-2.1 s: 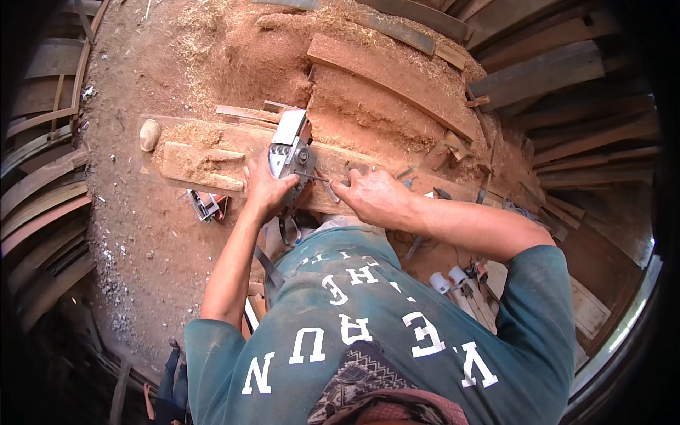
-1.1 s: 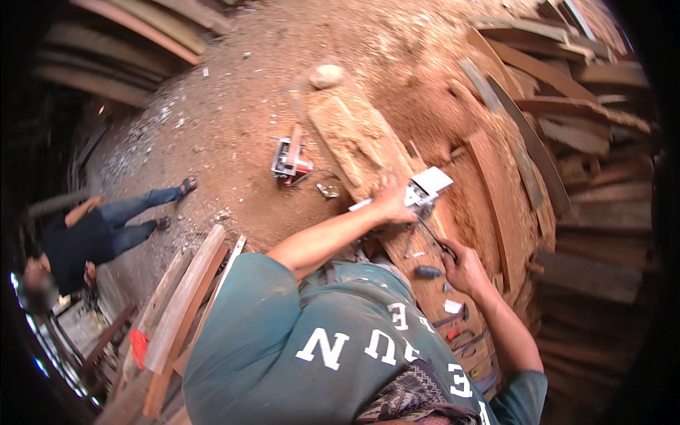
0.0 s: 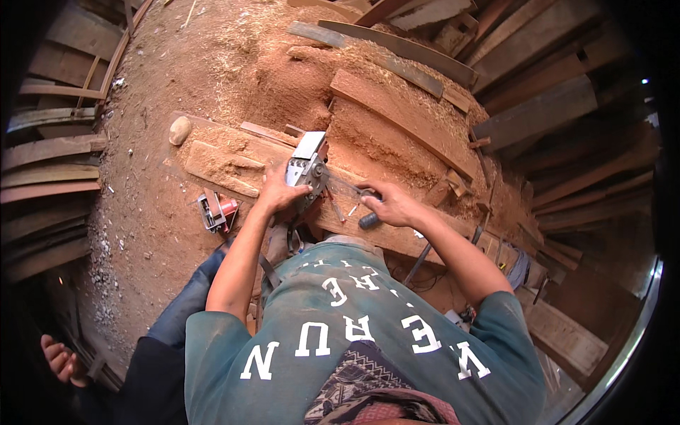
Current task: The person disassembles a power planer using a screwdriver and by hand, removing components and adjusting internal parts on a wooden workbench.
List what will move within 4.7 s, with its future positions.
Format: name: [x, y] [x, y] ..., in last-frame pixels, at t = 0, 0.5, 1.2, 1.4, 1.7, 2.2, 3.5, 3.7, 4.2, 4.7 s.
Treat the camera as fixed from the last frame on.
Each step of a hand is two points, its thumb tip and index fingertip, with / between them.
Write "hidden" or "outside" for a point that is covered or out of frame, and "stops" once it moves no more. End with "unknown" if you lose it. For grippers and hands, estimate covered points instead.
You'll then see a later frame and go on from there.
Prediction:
red-brown power planer: [307, 170] [302, 178] [302, 175] [301, 175] [301, 175] [302, 173] [295, 182] [296, 182] [308, 183] [310, 181]
blue-handled screwdriver: [362, 191] [401, 233] [398, 236] [396, 235] [404, 235] [366, 212] [413, 233] stops
left hand: [310, 191]/[287, 159] [294, 207]/[278, 175] [301, 200]/[283, 176] [299, 205]/[279, 181] [302, 206]/[283, 189] [301, 203]/[276, 185] [281, 227]/[266, 185] [290, 237]/[261, 189] [294, 238]/[276, 193] [296, 238]/[275, 191]
right hand: [366, 199]/[359, 187] [397, 230]/[409, 227] [394, 232]/[411, 230] [394, 232]/[410, 230] [398, 234]/[406, 233] [368, 222]/[372, 207] [320, 198]/[330, 172] [316, 206]/[328, 173] [331, 200]/[346, 191] [341, 203]/[355, 182]

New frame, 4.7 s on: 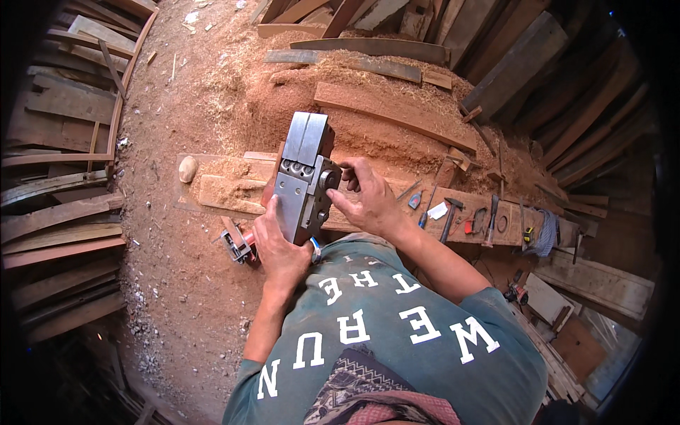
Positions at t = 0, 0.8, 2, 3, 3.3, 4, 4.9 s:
red-brown power planer: [303, 178] [298, 181] [322, 226] [300, 184] [299, 191] [305, 194] [301, 199]
left hand: [305, 237]/[274, 195] [302, 233]/[266, 194] [289, 200]/[293, 170] [336, 230]/[328, 208] [331, 231]/[331, 222] [291, 272]/[282, 266] [294, 180]/[297, 166]
right hand: [333, 191]/[342, 170] [326, 202]/[318, 196] [322, 274]/[302, 236] [320, 233]/[315, 217] [307, 218]/[300, 210] [300, 216]/[299, 210] [384, 251]/[387, 242]

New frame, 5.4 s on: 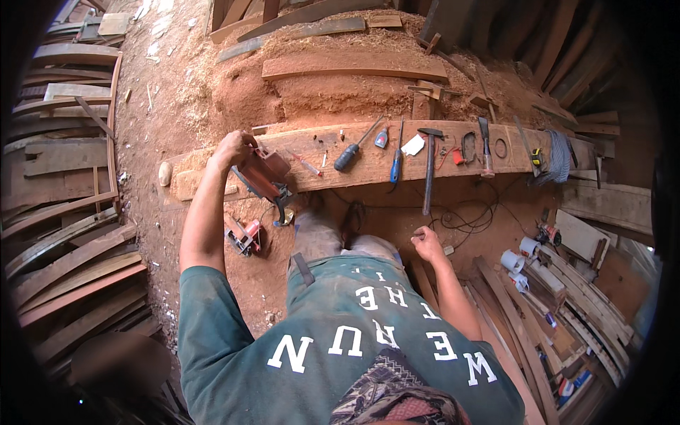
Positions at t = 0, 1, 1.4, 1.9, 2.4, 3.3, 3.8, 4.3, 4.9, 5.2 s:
red-brown power planer: [262, 173] [262, 170] [262, 172] [261, 167] [253, 177] [275, 200] [268, 193] [270, 185] [273, 180] [259, 177]
left hand: [252, 151]/[255, 147] [229, 150]/[228, 147] [260, 205]/[255, 196] [268, 192]/[260, 184] [268, 195]/[263, 184] [253, 243]/[257, 223] [247, 247]/[251, 226] [249, 222]/[253, 203] [255, 210]/[257, 204] [253, 201]/[254, 194]
right hand: [412, 238]/[416, 232] [381, 252]/[384, 250] [369, 229]/[373, 228] [304, 187]/[309, 165] [265, 191]/[262, 172] [336, 203]/[338, 196] [302, 264]/[313, 216] [296, 229]/[300, 212] [308, 227]/[306, 203] [321, 228]/[324, 213]

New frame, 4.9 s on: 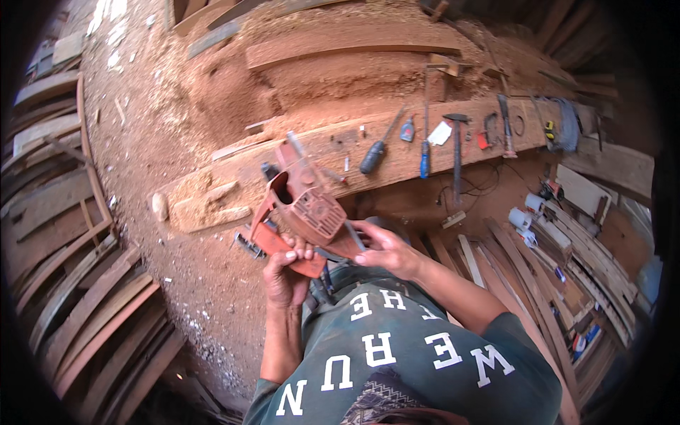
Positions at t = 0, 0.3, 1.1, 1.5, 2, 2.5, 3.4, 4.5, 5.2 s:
red-brown power planer: [304, 212] [276, 197] [306, 209] [312, 211] [290, 221] [292, 224] [304, 210] [283, 208] [285, 209]
small red and clear packet: [482, 140] [482, 140] [470, 138] [467, 136] [464, 139] [482, 142] stops
small metal planer part: hidden hidden hidden hidden hidden hidden [356, 198] [337, 205] [307, 192]
left hand: [292, 254]/[290, 242] [275, 226]/[273, 216] [290, 223]/[298, 220] [289, 220]/[295, 214] [257, 232]/[265, 227] [260, 231]/[268, 229] [293, 237]/[289, 232] [269, 227]/[277, 220] [274, 222]/[284, 220]
right hand: [358, 260]/[343, 225] [355, 239]/[353, 219] [461, 139]/[462, 137] [456, 137]/[457, 136] [457, 131]/[458, 131] [475, 134]/[476, 135] [362, 198]/[357, 192] [338, 206]/[333, 203] [311, 196]/[309, 194]

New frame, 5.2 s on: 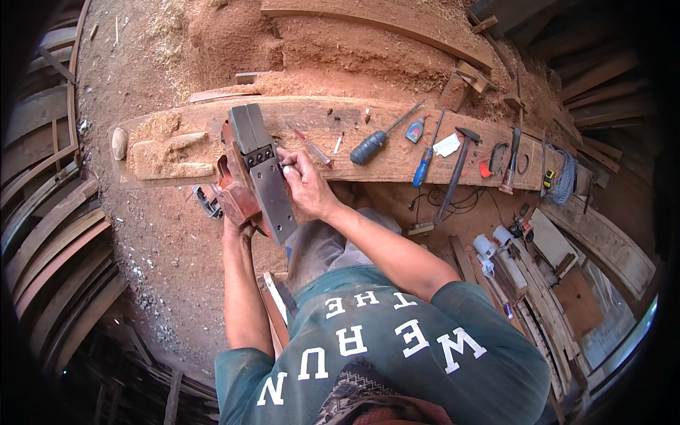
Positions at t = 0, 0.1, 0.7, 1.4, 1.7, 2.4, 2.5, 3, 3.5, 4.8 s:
red-brown power planer: [253, 175] [253, 175] [255, 175] [254, 175] [245, 192] [246, 233] [251, 233] [274, 223] [306, 263] [287, 167]
small metal planer part: [283, 165] [282, 164] [285, 158] [303, 170] [314, 183] [309, 253] [313, 250] [341, 256] [395, 263] [296, 184]
left hand: [237, 186]/[248, 186] [237, 186]/[248, 186] [240, 183]/[247, 183] [234, 185]/[245, 184] [244, 205]/[254, 200] [271, 239]/[280, 226] [272, 237]/[282, 225] [267, 228]/[276, 216] [276, 289]/[277, 270] [257, 185]/[253, 169]
right hand: [286, 171]/[284, 167] [286, 169]/[284, 165] [289, 162]/[287, 157] [304, 174]/[303, 171] [315, 187]/[313, 183] [314, 257]/[313, 246] [318, 253]/[319, 246] [342, 264]/[340, 254] [393, 272]/[396, 262] [304, 183]/[298, 176]

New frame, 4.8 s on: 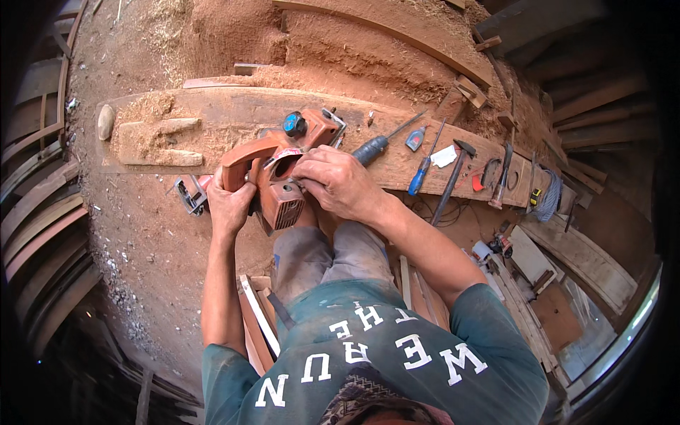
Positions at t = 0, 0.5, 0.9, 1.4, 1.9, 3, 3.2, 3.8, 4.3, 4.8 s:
right hand: [303, 182]/[297, 174] [302, 183]/[295, 178] [299, 185]/[288, 180] [298, 182]/[290, 175] [296, 190]/[292, 183] [291, 186]/[290, 180] [289, 188]/[288, 183] [292, 187]/[286, 179] stops

